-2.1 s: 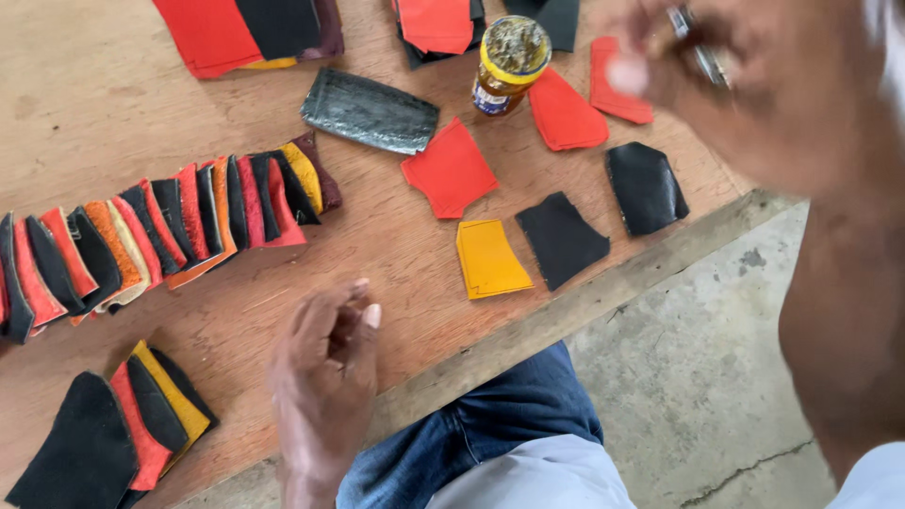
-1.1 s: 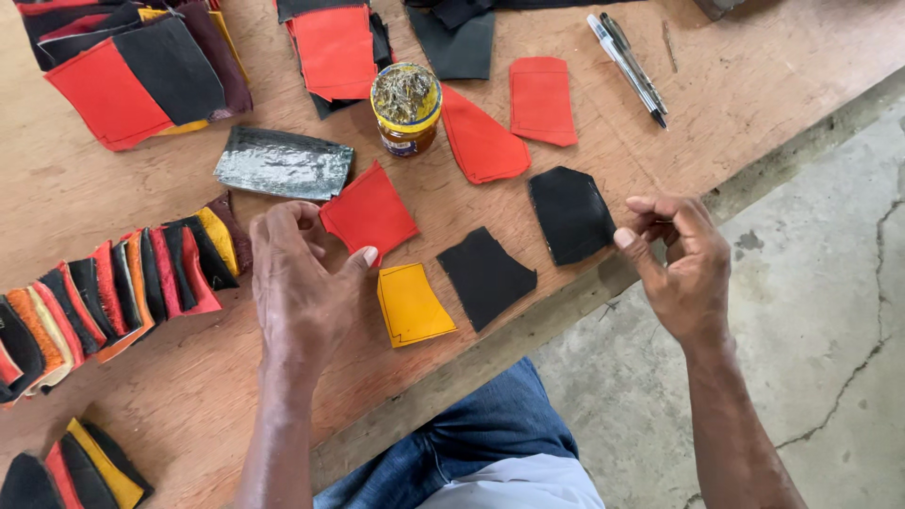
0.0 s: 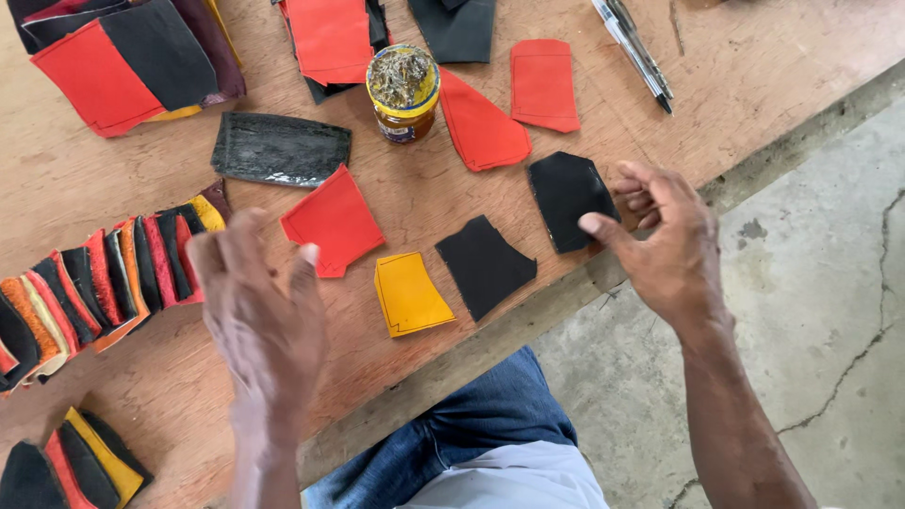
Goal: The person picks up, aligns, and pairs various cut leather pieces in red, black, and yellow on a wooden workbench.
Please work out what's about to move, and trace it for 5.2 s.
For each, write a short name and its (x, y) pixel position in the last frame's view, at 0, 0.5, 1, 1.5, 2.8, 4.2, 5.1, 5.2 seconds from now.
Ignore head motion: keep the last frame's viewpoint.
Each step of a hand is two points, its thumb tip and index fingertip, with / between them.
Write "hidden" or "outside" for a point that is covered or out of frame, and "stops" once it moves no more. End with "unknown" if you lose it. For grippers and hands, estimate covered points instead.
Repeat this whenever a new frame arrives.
yellow leather piece: (409, 296) (391, 297) (302, 379) (302, 379) (299, 376) (342, 366) (351, 363) (340, 360)
matte black notched leather piece: (484, 266) (484, 266) (484, 266) (484, 266) (484, 266) (484, 266) (460, 282) (457, 281)
glossy black leather piece: (573, 201) (567, 195) (366, 325) (360, 328) (344, 334) (572, 177) stops
left hand: (314, 248)/(260, 216) (372, 298)/(354, 277) (242, 391)/(210, 362) (178, 412)/(149, 380) (314, 422)/(210, 338) (298, 361)/(242, 329) (348, 380)/(312, 344) (320, 362)/(306, 325)
right hand: (586, 224)/(620, 167) (586, 195)/(593, 168) (389, 329)/(384, 279) (450, 305)/(434, 259) (364, 347)/(355, 292) (597, 202)/(607, 175) (488, 278)/(492, 267) (477, 269)/(470, 261)

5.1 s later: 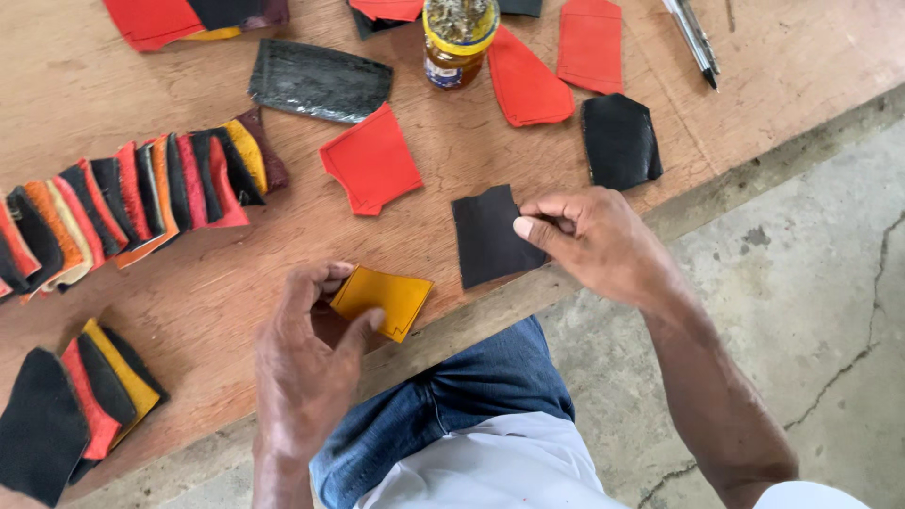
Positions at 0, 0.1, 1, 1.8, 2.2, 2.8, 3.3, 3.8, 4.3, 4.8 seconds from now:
yellow leather piece: (383, 300) (374, 294) (394, 274) (399, 268) stops
notched red leather piece: (371, 161) (371, 161) (371, 161) (371, 161) (371, 161) (371, 161) (371, 161) (380, 148) (380, 162) (322, 226)
matte black notched leather piece: (495, 236) (495, 233) (496, 223) stops
glossy black leather piece: (619, 141) (619, 141) (619, 141) (619, 141) (619, 141) (619, 141) (619, 141) (619, 141) (623, 140) (541, 156)
rectangular red leather piece: (590, 45) (590, 45) (590, 45) (590, 45) (597, 37) (612, 29) (610, 35) stops
left hand: (377, 317)/(344, 277) (352, 295)/(341, 255) (369, 273)/(364, 224) (352, 253)/(339, 212) (321, 244)/(314, 220) (340, 252)/(313, 210) (334, 243)/(307, 199) (376, 190)/(334, 135) (348, 185)/(327, 140) (285, 257)/(261, 210)
right hand: (525, 235)/(527, 226) (517, 222)/(508, 216) (525, 217)/(519, 198) (663, 114)/(661, 90) (594, 66)/(614, 3) (618, 18)/outside (641, 3)/outside (660, 5)/outside (618, 167)/(651, 103) (593, 135)/(570, 108)

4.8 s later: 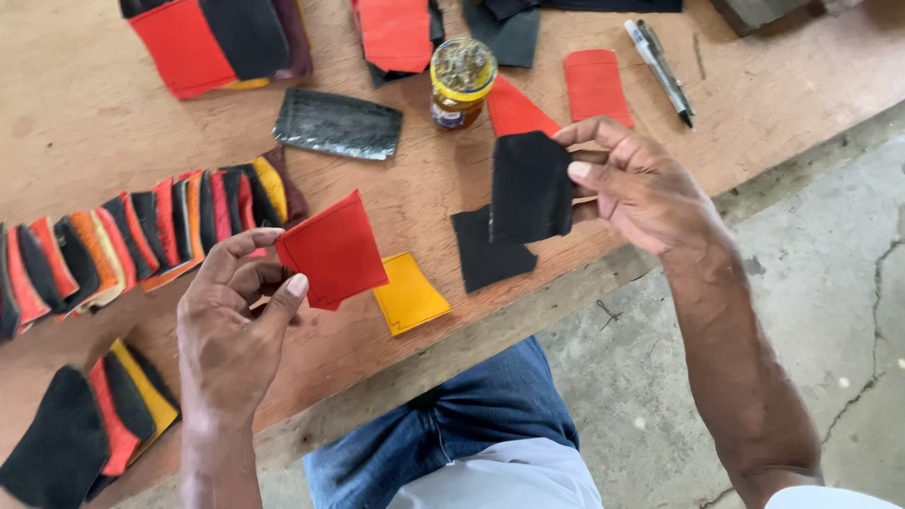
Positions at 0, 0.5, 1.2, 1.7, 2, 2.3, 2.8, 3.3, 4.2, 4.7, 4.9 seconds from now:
yellow leather piece: (410, 296) (410, 296) (410, 296) (410, 296) (410, 296) (410, 296) (410, 296) (453, 258) (532, 208) stops
notched red leather piece: (335, 253) (268, 338) (301, 324) (324, 304) (325, 300) (307, 314) (288, 319) (288, 319) (313, 307) (324, 296) (327, 295)
matte black notched leather piece: (489, 256) (489, 256) (489, 256) (489, 256) (495, 244) (400, 326) (357, 351) (488, 187) (392, 257) stops
glossy black leather piece: (532, 187) (392, 276) (565, 142) (618, 144) stops
left hand: (302, 282)/(282, 239) (242, 375)/(210, 334) (276, 352)/(249, 313) (299, 336)/(275, 299) (300, 335)/(271, 298) (281, 347)/(256, 316) (279, 353)/(251, 318) (474, 338)/(457, 285) (325, 352)/(238, 276) (331, 336)/(245, 264) (333, 335)/(245, 261)
right hand: (578, 168)/(556, 144) (425, 249)/(401, 226) (583, 129)/(585, 93) (578, 189)/(587, 139) (504, 258)/(515, 206) (423, 318)/(427, 300) (383, 405)/(347, 359) (528, 205)/(544, 161) (432, 278)/(425, 229) (428, 277)/(419, 235) (428, 275)/(421, 236)

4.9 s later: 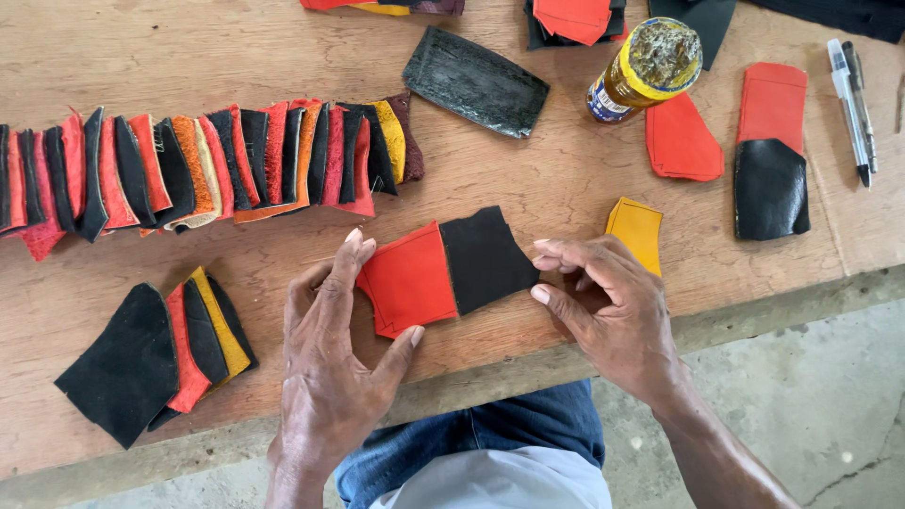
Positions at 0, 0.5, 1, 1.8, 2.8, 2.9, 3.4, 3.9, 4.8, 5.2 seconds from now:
notched red leather piece: (410, 279) (411, 278) (411, 278) (414, 331) (419, 335) (419, 335) (421, 335) (428, 347) (435, 362) (439, 362)
matte black notched leather piece: (486, 259) (489, 256) (489, 256) (532, 287) (502, 310) (502, 310) (500, 309) (500, 310) (516, 334) (513, 337)
left hand: (419, 334)/(349, 232) (279, 333)/(267, 275) (370, 308)/(355, 276) (439, 336)/(436, 296) (424, 321)/(435, 291) (424, 320)/(435, 290) (426, 319)/(440, 293) (436, 329)/(444, 310) (452, 365)/(460, 341) (453, 360)/(461, 345)
right hand: (534, 293)/(542, 249) (625, 251)/(628, 228) (603, 171)/(592, 150) (504, 290)/(499, 252) (465, 310)/(461, 272) (463, 312)/(460, 273) (460, 309)/(458, 278) (458, 314)/(454, 293) (481, 349)/(473, 314) (479, 354)/(471, 311)

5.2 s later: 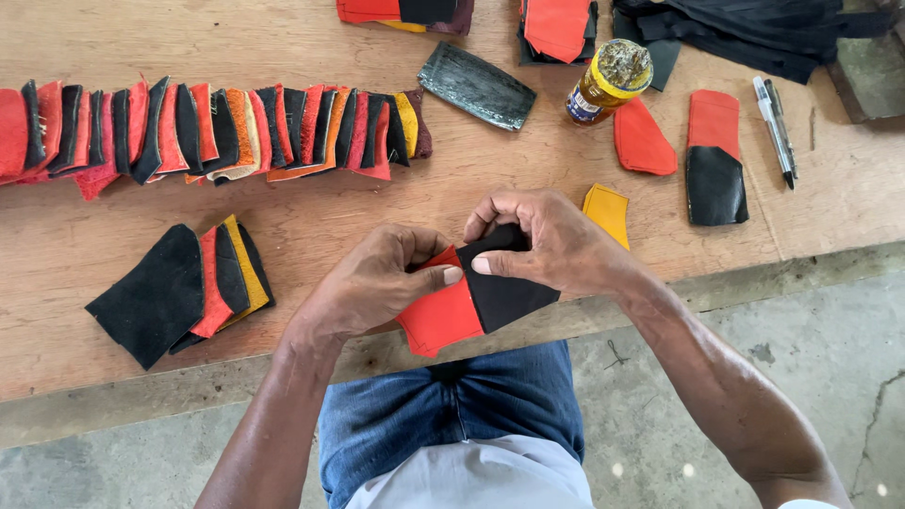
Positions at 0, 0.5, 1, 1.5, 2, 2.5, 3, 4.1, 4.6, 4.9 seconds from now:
notched red leather piece: (440, 307) (467, 276) (512, 251) (533, 259) (550, 268) (552, 258) (550, 255) (565, 270) (552, 276) (544, 283)
matte black notched leather piece: (505, 283) (476, 197) (453, 192) (455, 225) (467, 251) (468, 253) (465, 249) (488, 278) (483, 284) (480, 289)
left hand: (458, 276)/(463, 273) (453, 246)/(449, 230) (462, 242)/(449, 207) (492, 270)/(480, 224) (498, 271)/(490, 233) (496, 238)/(495, 206) (497, 235)/(491, 201) (512, 238)/(513, 231) (507, 238)/(507, 238) (508, 243)/(512, 243)
right hand: (479, 272)/(472, 240) (545, 191)/(545, 95) (499, 258)/(494, 234) (508, 250)/(505, 238) (521, 266)/(526, 246) (526, 240)/(526, 214) (522, 235)/(526, 208) (530, 230)/(533, 225) (520, 237)/(521, 227) (518, 245)/(518, 240)

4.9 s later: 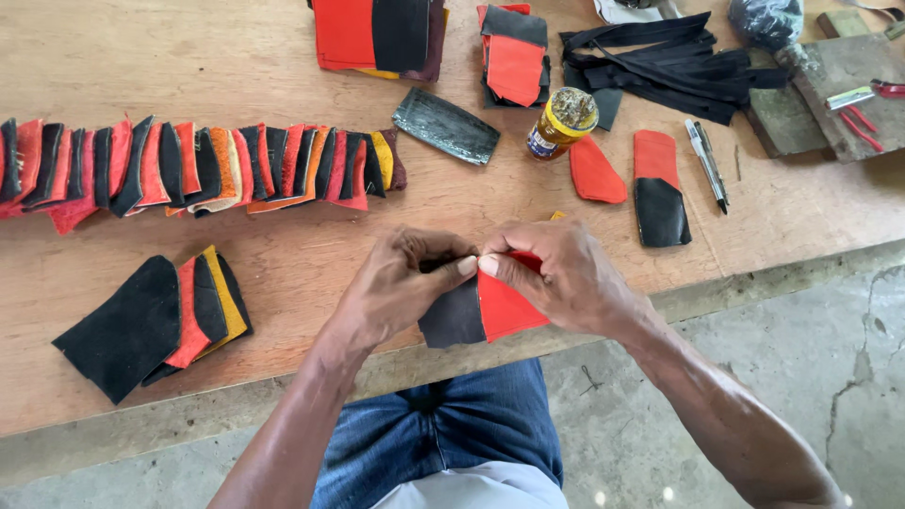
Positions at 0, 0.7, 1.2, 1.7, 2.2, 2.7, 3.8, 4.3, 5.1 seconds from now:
notched red leather piece: (511, 300) (498, 297) (519, 264) (513, 271) (514, 278) (486, 302) (408, 341) (403, 359) (357, 42)
matte black notched leather piece: (452, 308) (447, 294) (437, 260) (437, 267) (433, 275) (414, 283) (443, 277) (422, 287) (411, 47)
left hand: (476, 264)/(480, 265) (468, 267)/(470, 257) (462, 270)/(462, 245) (470, 279)/(468, 247) (458, 256)/(465, 244) (459, 256)/(459, 250) (412, 298)/(406, 281) (377, 307)/(374, 289) (377, 53)/outside
right hand: (485, 265)/(485, 261) (479, 275)/(485, 261) (496, 272)/(494, 219) (493, 283)/(501, 240) (498, 268)/(495, 246) (477, 273)/(477, 271) (490, 323)/(490, 261) (470, 327)/(462, 295) (519, 317)/(516, 303)

